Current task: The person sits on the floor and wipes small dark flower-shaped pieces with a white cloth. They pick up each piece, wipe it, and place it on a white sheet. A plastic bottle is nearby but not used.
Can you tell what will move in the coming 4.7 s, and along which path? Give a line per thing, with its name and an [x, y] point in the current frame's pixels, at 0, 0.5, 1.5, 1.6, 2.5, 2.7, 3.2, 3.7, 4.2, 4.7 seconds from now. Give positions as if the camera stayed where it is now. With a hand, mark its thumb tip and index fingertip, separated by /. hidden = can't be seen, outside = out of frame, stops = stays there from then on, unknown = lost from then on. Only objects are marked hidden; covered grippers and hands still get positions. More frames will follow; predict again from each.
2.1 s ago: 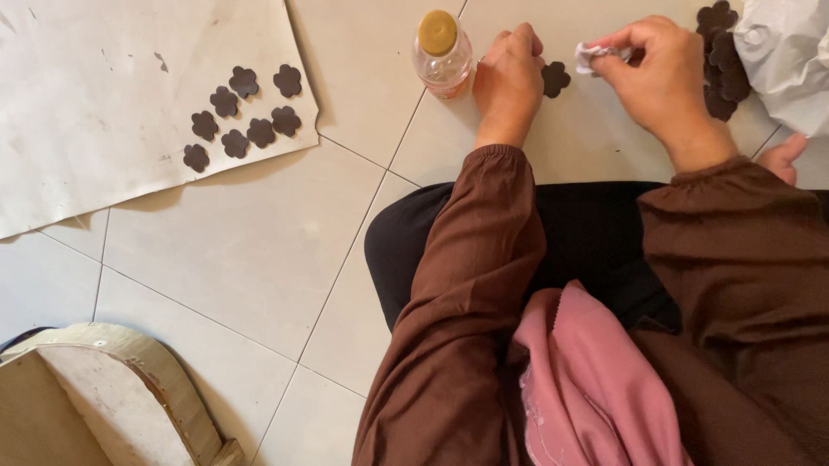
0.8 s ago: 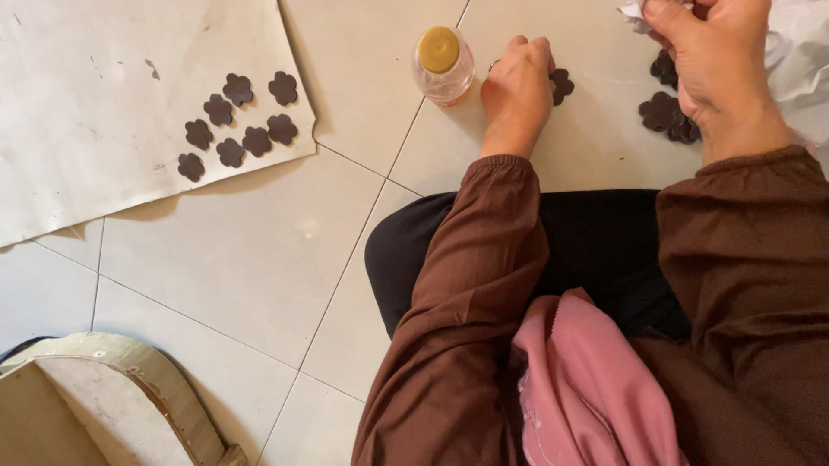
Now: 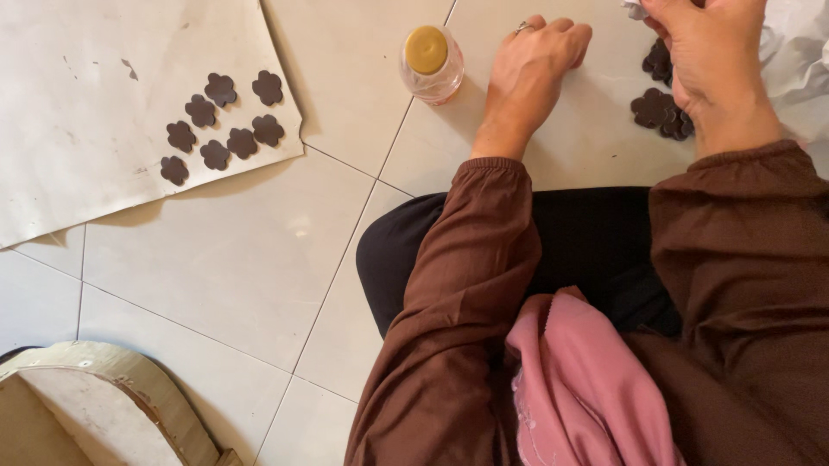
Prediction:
white cloth: [635, 8] [563, 72] [545, 52] [543, 62] [544, 47] [545, 43] [561, 56] [574, 62] [555, 81] [551, 79]
left hand: [566, 54]/[567, 57] [538, 76]/[521, 34] [539, 76]/[512, 32] [533, 68]/[510, 29] [529, 62]/[505, 21] [530, 70]/[509, 28] [532, 80]/[507, 28] [527, 79]/[508, 29] [538, 79]/[508, 35] [533, 75]/[510, 35]
right hand: outside [562, 69]/[568, 63] [536, 43]/[539, 34] [538, 50]/[536, 42] [543, 62]/[537, 65] [550, 31]/[541, 37] [569, 45]/[562, 47] [587, 56]/[579, 59] [565, 76]/[557, 79] [550, 82]/[556, 79]

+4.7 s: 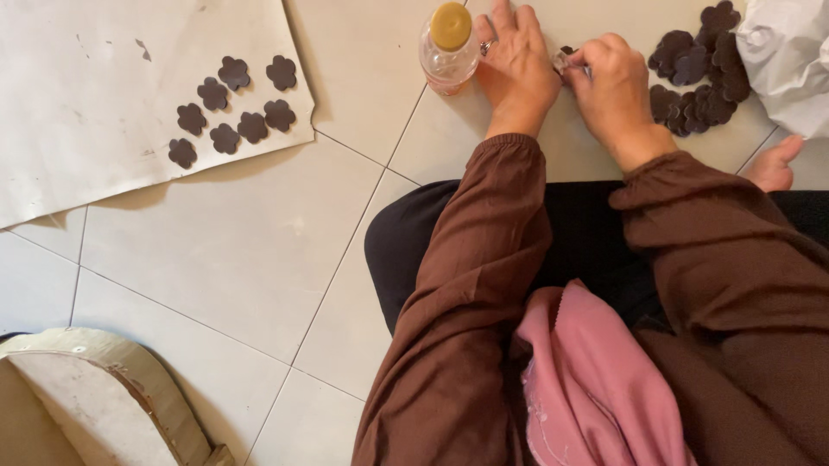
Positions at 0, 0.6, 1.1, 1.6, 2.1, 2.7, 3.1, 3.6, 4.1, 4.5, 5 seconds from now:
white cloth: [565, 63] [565, 84] [563, 44] [573, 25] [636, 10] [621, 22] [572, 66] [574, 70] [578, 74] hidden hidden
dark flower-shaped piece: [565, 62] [567, 60] [565, 66] [569, 61] [572, 61] [569, 75] [569, 79] [568, 82] [564, 80] [567, 73] [568, 70]
left hand: [547, 61]/[526, 19] [550, 70]/[528, 21] [542, 55]/[527, 14] [538, 55]/[527, 14] [553, 65]/[578, 32] [551, 48]/[547, 45] [552, 48]/[549, 43] stops
right hand: [564, 66]/[570, 63] [567, 84]/[576, 86] [567, 32]/[578, 28] [563, 13]/[575, 13] outside [625, 18]/[627, 13] [581, 69]/[584, 65] [581, 77]/[584, 72] [579, 84]/[583, 74] [566, 109]/[558, 101] [553, 108]/[550, 103]

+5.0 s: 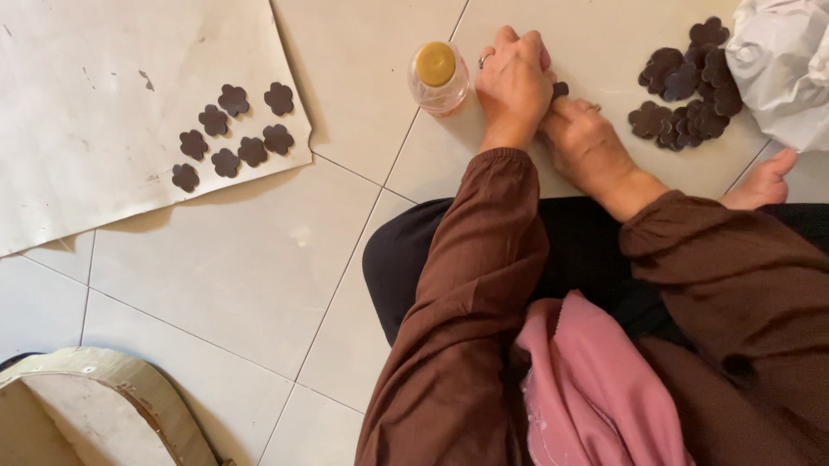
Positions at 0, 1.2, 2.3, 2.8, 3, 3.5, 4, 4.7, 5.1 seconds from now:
white cloth: hidden [637, 54] [610, 62] [594, 66] [569, 75] [567, 71] [697, 22] outside outside
dark flower-shaped piece: [558, 92] [573, 82] [574, 92] [574, 94] [570, 95] [571, 93] [570, 93] [781, 332] outside
left hand: [544, 74]/[540, 62] [568, 104]/[560, 62] [555, 99]/[558, 75] [555, 94]/[553, 62] [555, 94]/[550, 55] [555, 95]/[549, 58] [559, 91]/[563, 70] [785, 354]/[794, 302] outside
right hand: [545, 129]/[541, 124] [647, 60]/[653, 52] [605, 55]/[614, 57] [596, 57]/[599, 59] [581, 73]/[580, 70] [577, 67]/[581, 70] outside outside outside

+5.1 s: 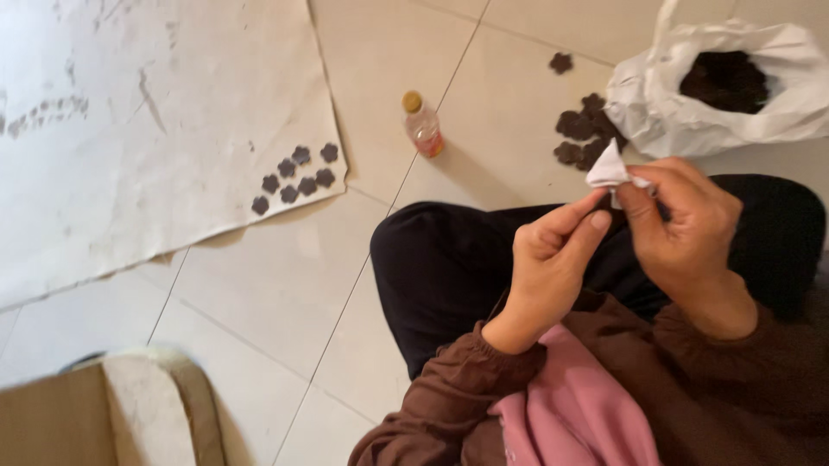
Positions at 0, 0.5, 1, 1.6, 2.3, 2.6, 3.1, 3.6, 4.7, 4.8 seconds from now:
white cloth: [611, 170] [634, 171] [666, 156] [626, 154] [542, 104] [527, 82] [538, 93] [545, 89] [511, 98] [508, 110]
dark flower-shaped piece: [607, 206] [602, 205] [628, 198] [606, 198] [526, 131] [523, 112] [531, 120] [522, 118] [524, 127] [519, 132]
left hand: [603, 219]/[608, 197] [597, 210]/[610, 186] [622, 206]/[636, 172] [598, 210]/[603, 176] [524, 145]/[529, 121] [514, 117]/[519, 99] [523, 125]/[531, 109] [509, 119]/[523, 109] [519, 131]/[527, 117] [520, 133]/[531, 122]
right hand: [614, 179]/[623, 168] [633, 190]/[637, 169] [672, 187]/[667, 162] [632, 166]/[621, 157] [538, 128]/[534, 109] [523, 92]/[515, 93] [538, 94]/[528, 100] [538, 84]/[531, 90] [519, 102]/[514, 97] [506, 116]/[507, 106]

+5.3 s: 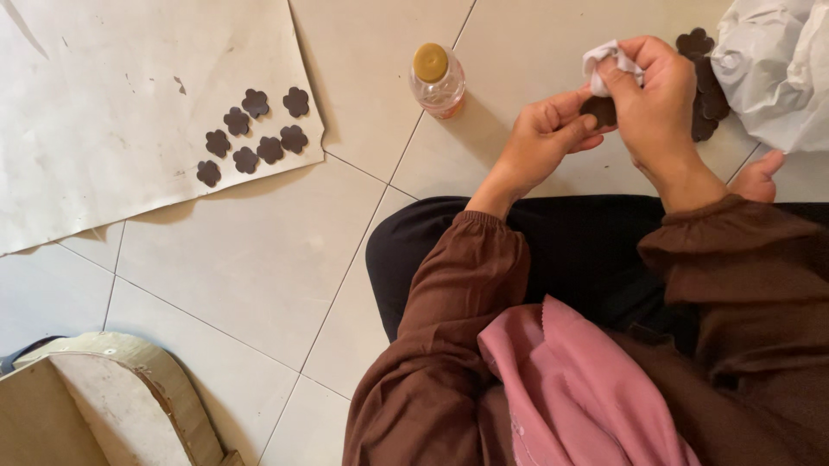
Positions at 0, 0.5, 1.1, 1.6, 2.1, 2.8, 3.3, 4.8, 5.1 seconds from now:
white cloth: [606, 62] [609, 58] [579, 62] [605, 55] [626, 38] [557, 94] [595, 82] [701, 41] [682, 74]
dark flower-shaped piece: [598, 111] [601, 108] [577, 91] [577, 81] [568, 76] [558, 72] [555, 79] hidden [270, 80]
left hand: [591, 118]/[606, 89] [591, 116]/[604, 78] [570, 99]/[581, 70] [555, 89]/[576, 64] [539, 80]/[569, 63] [543, 81]/[555, 60] [544, 84]/[556, 68] [258, 98]/[222, 76] [611, 133]/[633, 109]
right hand: [605, 61]/[600, 60] [599, 57]/[597, 55] [587, 76]/[585, 62] [633, 45]/[608, 36] [640, 36]/[627, 19] [549, 96]/[558, 101] [617, 55]/[624, 41] [700, 44]/[701, 41] [659, 87]/[677, 70]

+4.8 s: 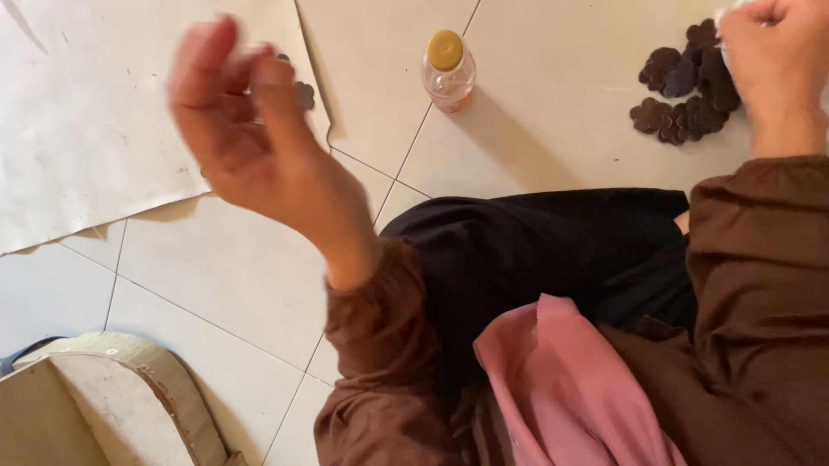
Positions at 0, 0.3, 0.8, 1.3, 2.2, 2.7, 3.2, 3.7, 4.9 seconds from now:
white cloth: [728, 26] [704, 61] [723, 50] [694, 58] [586, 76] [573, 89] [574, 92] hidden [564, 91]
dark flower-shaped piece: [680, 79] [680, 79] [681, 71] [655, 84] [579, 97] [572, 95] [570, 96] hidden [563, 97]
left hand: [284, 76]/[248, 51] [648, 116]/[673, 89] [567, 88]/[572, 72] [575, 103]/[576, 88] [558, 139]/[574, 101] [557, 148]/[563, 97] [551, 158]/[558, 98] [553, 169]/[552, 117] [560, 163]/[558, 99]
right hand: [727, 29]/[728, 26] [681, 76]/[700, 58] [701, 60]/[711, 52] [687, 66]/[688, 62] [586, 85]/[580, 78] [576, 86]/[572, 75] [576, 86]/[574, 80] [574, 106]/[573, 98] [572, 88]/[570, 81]

